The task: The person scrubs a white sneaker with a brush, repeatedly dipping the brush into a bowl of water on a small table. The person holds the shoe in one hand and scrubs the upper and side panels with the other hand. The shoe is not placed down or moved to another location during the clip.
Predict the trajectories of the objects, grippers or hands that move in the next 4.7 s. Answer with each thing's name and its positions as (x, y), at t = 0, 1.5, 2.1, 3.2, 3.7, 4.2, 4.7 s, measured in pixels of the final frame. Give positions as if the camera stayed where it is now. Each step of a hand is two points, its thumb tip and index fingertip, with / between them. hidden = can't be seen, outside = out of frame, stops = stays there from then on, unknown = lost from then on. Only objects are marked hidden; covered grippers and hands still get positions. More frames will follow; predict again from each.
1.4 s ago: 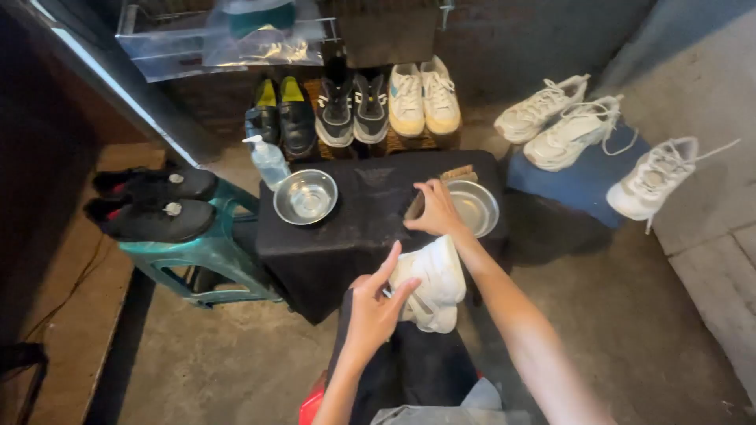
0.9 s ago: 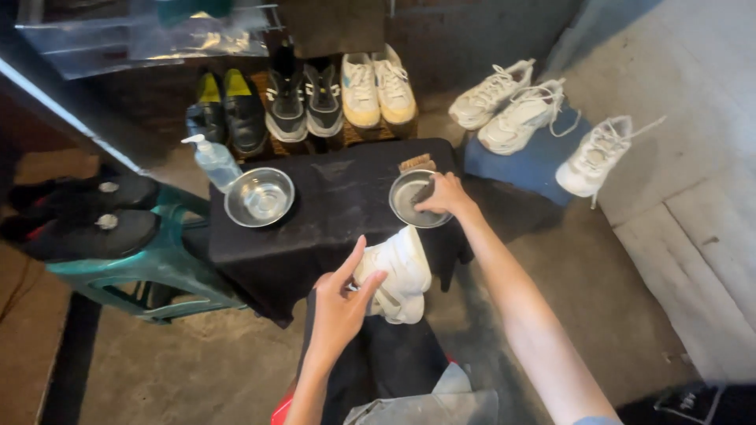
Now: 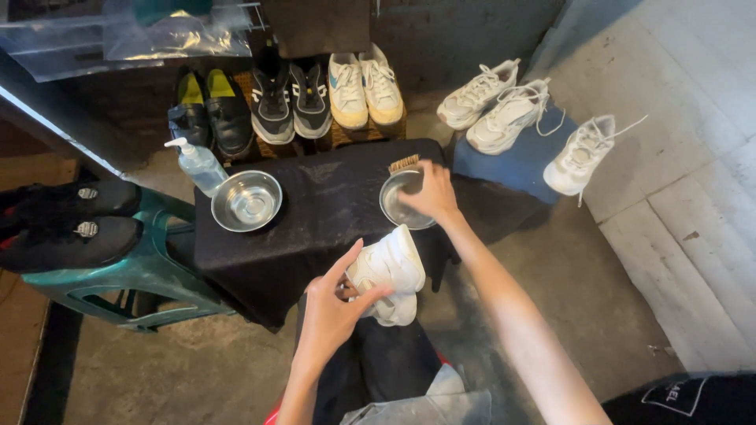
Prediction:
white sneaker: (387, 274) (419, 283) (417, 286) (417, 284) (416, 282) (415, 284) (418, 279)
dark rectangular scrub brush: (412, 188) (454, 303) (458, 289) (454, 274) (453, 284) (452, 301) (451, 309)
left hand: (389, 292)/(362, 240) (440, 305)/(418, 237) (446, 304)/(425, 245) (443, 294)/(424, 240) (439, 294)/(424, 241) stops
right hand: (397, 196)/(417, 166) (453, 340)/(433, 285) (466, 327)/(433, 269) (455, 306)/(434, 251) (461, 316)/(432, 264) (462, 327)/(422, 283) (458, 337)/(417, 295)

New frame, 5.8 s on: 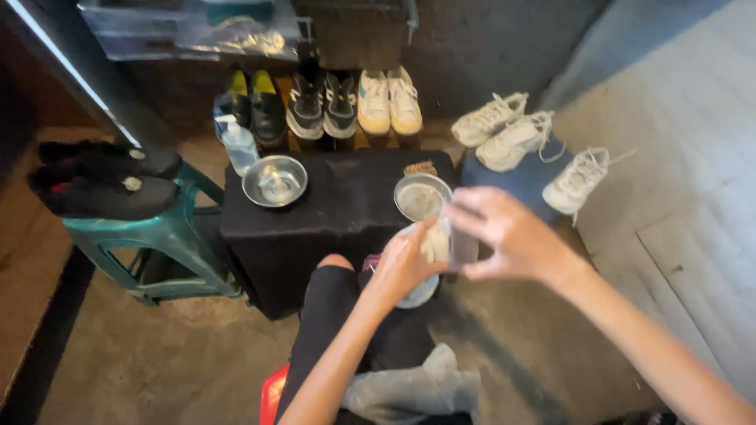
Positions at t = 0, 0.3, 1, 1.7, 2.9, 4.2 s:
dark rectangular scrub brush: (462, 237) (472, 223) (468, 244) (468, 273) (498, 225) (459, 262)
left hand: (447, 268)/(437, 221) (454, 274)/(442, 222) (451, 271)/(432, 212) (449, 266)/(425, 210) (440, 296)/(430, 233) (411, 231)/(405, 211)
right hand: (465, 267)/(449, 214) (466, 256)/(459, 197) (456, 283)/(450, 219) (457, 300)/(446, 260) (481, 256)/(497, 195) (452, 303)/(468, 233)

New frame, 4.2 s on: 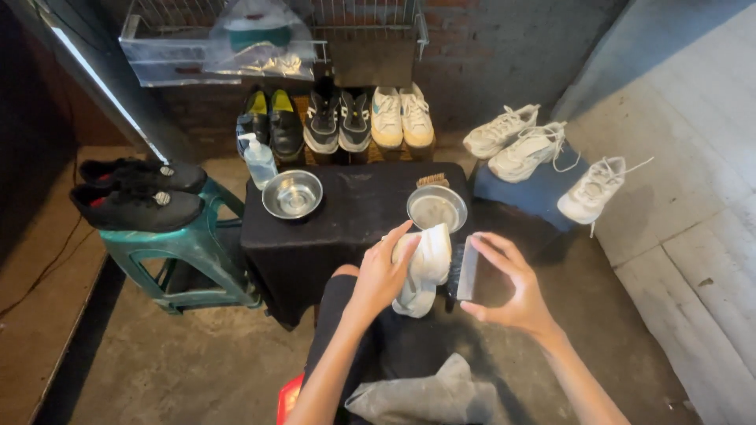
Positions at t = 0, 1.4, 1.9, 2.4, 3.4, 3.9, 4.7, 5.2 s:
white sneaker: (423, 264) (436, 288) (439, 287) (438, 288) (436, 285) (440, 284) (439, 281) (431, 275)
dark rectangular scrub brush: (465, 270) (481, 304) (485, 299) (477, 298) (472, 293) (485, 272) (482, 280) (464, 295)
left hand: (417, 240)/(412, 221) (456, 293)/(438, 259) (459, 302)/(443, 265) (456, 305)/(441, 269) (448, 292)/(435, 259) (447, 290)/(435, 257) (443, 286)/(432, 255) (436, 278)/(425, 249)
right hand: (459, 311)/(473, 241) (463, 335)/(478, 266) (469, 335)/(481, 261) (465, 332)/(469, 264) (462, 330)/(465, 257) (474, 307)/(485, 236) (466, 314)/(479, 244) (459, 331)/(457, 264)

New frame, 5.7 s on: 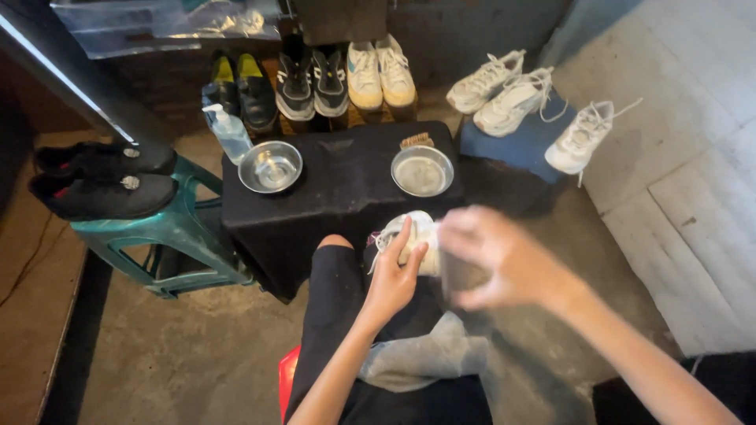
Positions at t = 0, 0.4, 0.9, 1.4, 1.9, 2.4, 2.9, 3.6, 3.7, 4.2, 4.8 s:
white sneaker: (417, 241) (420, 241) (426, 234) (426, 235) (417, 226) (423, 225) (425, 230) (420, 230) stops
dark rectangular scrub brush: (454, 263) (460, 269) (466, 273) (464, 273) (460, 215) (457, 194) (462, 197) (460, 216) (461, 213) (458, 213) (453, 222)
left hand: (424, 245)/(410, 215) (427, 241)/(410, 213) (429, 237)/(411, 208) (432, 237)/(412, 209) (424, 216)/(408, 190) (426, 208)/(409, 186) (428, 217)/(412, 192) (430, 224)/(415, 195) (428, 224)/(412, 194) (437, 234)/(416, 191) (437, 240)/(415, 197)
right hand: (454, 299)/(436, 237) (469, 305)/(451, 236) (458, 298)/(460, 274) (460, 303)/(460, 247) (450, 252)/(451, 185) (451, 232)/(453, 160) (455, 234)/(454, 164) (457, 252)/(450, 183) (457, 249)/(455, 175) (452, 250)/(446, 180) (453, 263)/(436, 193)

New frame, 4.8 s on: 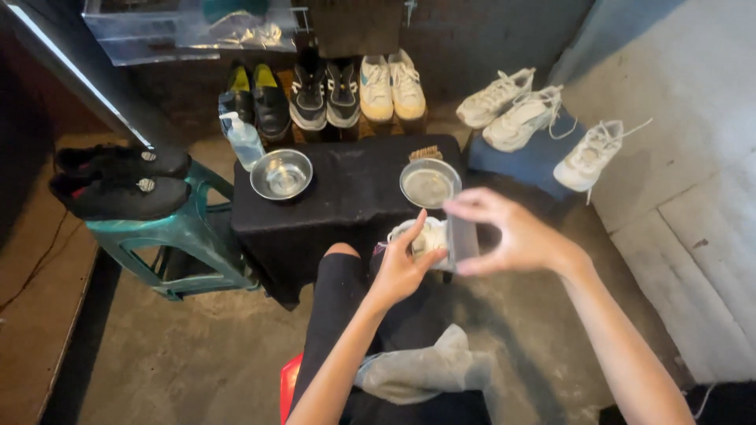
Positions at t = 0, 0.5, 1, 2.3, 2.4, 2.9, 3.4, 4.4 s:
white sneaker: (425, 242) (429, 245) (430, 247) (431, 257) (437, 256) (438, 258) (431, 254) (431, 252)
dark rectangular scrub brush: (462, 236) (461, 236) (462, 238) (463, 251) (466, 217) (464, 225) (465, 244) (477, 224)
left hand: (445, 254)/(424, 210) (443, 256)/(426, 211) (446, 258)/(427, 213) (449, 269)/(432, 226) (449, 267)/(429, 224) (448, 269)/(429, 228) (445, 265)/(425, 228) (437, 258)/(417, 218)
right hand: (461, 277)/(446, 207) (460, 270)/(445, 208) (463, 270)/(443, 211) (468, 285)/(441, 228) (455, 244)/(461, 193) (458, 249)/(454, 206) (467, 276)/(448, 218) (472, 252)/(461, 202)

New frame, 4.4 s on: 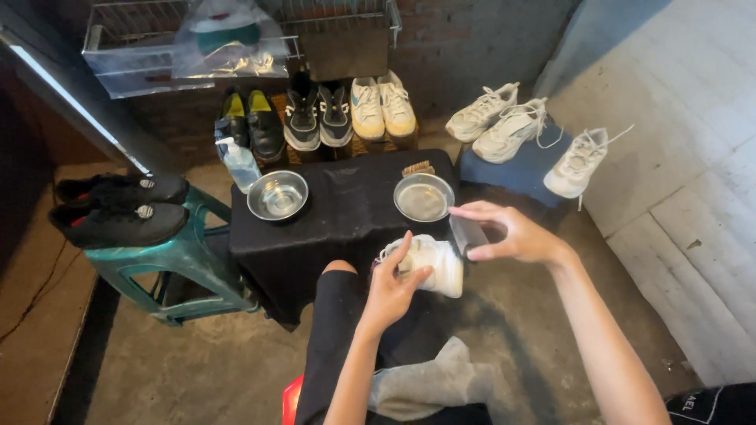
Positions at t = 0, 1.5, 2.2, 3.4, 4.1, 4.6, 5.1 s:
white sneaker: (425, 264) (422, 259) (424, 244) (414, 228) (412, 232) (413, 236) (413, 238)
dark rectangular scrub brush: (468, 235) (463, 265) (462, 248) (445, 231) (445, 222) (436, 223) (437, 225)
left hand: (431, 270)/(410, 231) (437, 261)/(415, 225) (439, 240)/(413, 211) (420, 199)/(394, 184) (426, 209)/(401, 191) (425, 222)/(403, 199) (426, 223)/(404, 199)
right hand: (465, 262)/(452, 214) (467, 309)/(443, 235) (474, 297)/(446, 245) (443, 259)/(427, 212) (452, 260)/(428, 200) (440, 257)/(417, 196) (437, 262)/(420, 201)

